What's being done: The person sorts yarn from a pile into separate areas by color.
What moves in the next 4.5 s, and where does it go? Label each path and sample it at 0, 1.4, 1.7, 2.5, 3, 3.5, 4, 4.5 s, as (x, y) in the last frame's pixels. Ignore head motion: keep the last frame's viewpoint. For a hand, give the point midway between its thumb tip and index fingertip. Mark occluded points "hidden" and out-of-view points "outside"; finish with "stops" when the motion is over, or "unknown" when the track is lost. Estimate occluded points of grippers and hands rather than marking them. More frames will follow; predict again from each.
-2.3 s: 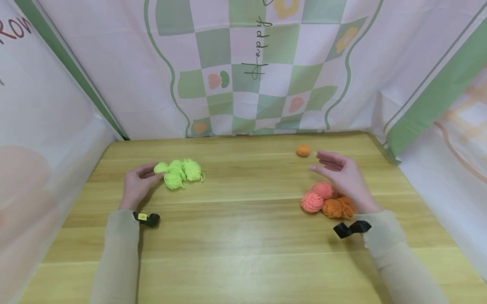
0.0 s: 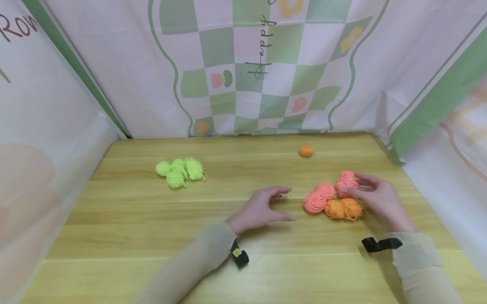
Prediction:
coral pink yarn skein: (319, 198) (320, 196) (319, 195) (308, 182) (288, 165) (260, 146) (246, 148) (238, 156)
left hand: (303, 202) (330, 198) (329, 197) (317, 185) (296, 168) (269, 151) (257, 151) (248, 158)

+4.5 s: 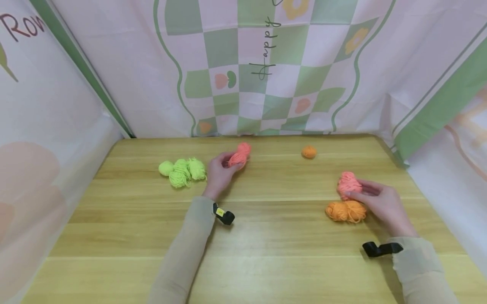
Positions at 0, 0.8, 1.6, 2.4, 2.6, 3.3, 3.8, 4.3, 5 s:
coral pink yarn skein: (348, 185) (348, 185) (353, 181) (363, 152) (364, 149) (335, 144) (308, 145) (286, 149) (266, 160)
right hand: (362, 186) (362, 186) (366, 179) (378, 153) (379, 151) (349, 144) (322, 145) (299, 149) (280, 160)

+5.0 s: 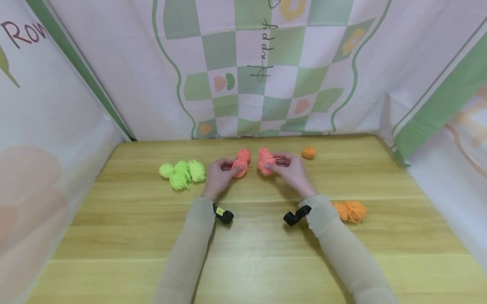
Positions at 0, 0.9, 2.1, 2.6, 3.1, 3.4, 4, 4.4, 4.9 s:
coral pink yarn skein: (266, 161) (255, 164) stops
left hand: (250, 165) (250, 165) (250, 164) (250, 164) (248, 163) (247, 157) (302, 184) (336, 206) (349, 212)
right hand: (279, 160) (269, 163) (279, 157) (294, 146) (316, 135) (326, 133) (324, 140) (322, 143) (319, 145)

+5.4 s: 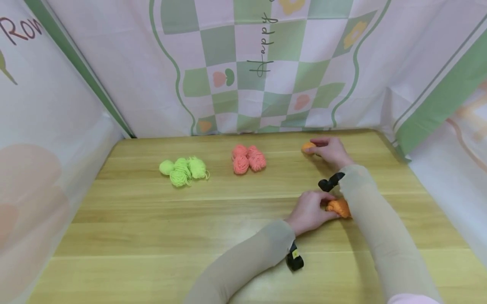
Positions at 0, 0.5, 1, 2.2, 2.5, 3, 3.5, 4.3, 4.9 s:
orange yarn skein: (340, 208) (336, 208) (320, 205) (289, 197) (282, 194) (262, 187) (249, 193) (250, 200) (249, 198)
left hand: (348, 207) (340, 207) (322, 204) (299, 198) (290, 195) (271, 189) (258, 195) (259, 201) (256, 200)

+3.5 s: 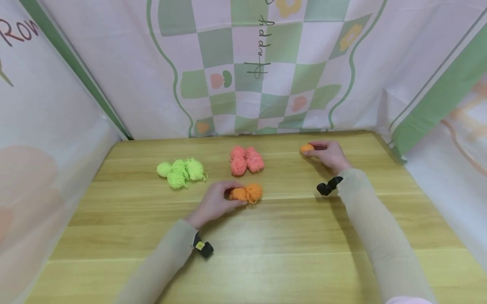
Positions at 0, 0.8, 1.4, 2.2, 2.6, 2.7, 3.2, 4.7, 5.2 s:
small orange yarn ball: (307, 149) (306, 149) (308, 150) (307, 145) (308, 141) (308, 141) (307, 142) (290, 159) (283, 173)
right hand: (317, 147) (316, 147) (317, 147) (316, 143) (318, 140) (317, 140) (316, 141) (299, 160) (293, 174)

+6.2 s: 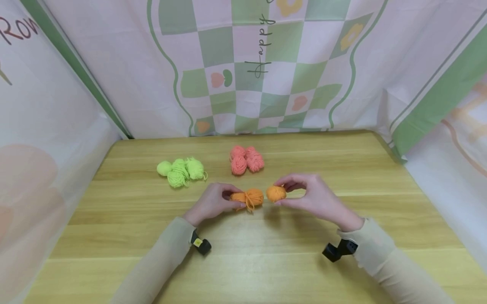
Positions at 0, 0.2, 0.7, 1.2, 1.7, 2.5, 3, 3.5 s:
small orange yarn ball: (276, 194) (275, 197) (272, 205) (266, 211) (264, 215) (259, 215) (257, 212) (257, 211)
right hand: (286, 195) (285, 199) (281, 207) (275, 214) (274, 217) (271, 217) (270, 214) (270, 212)

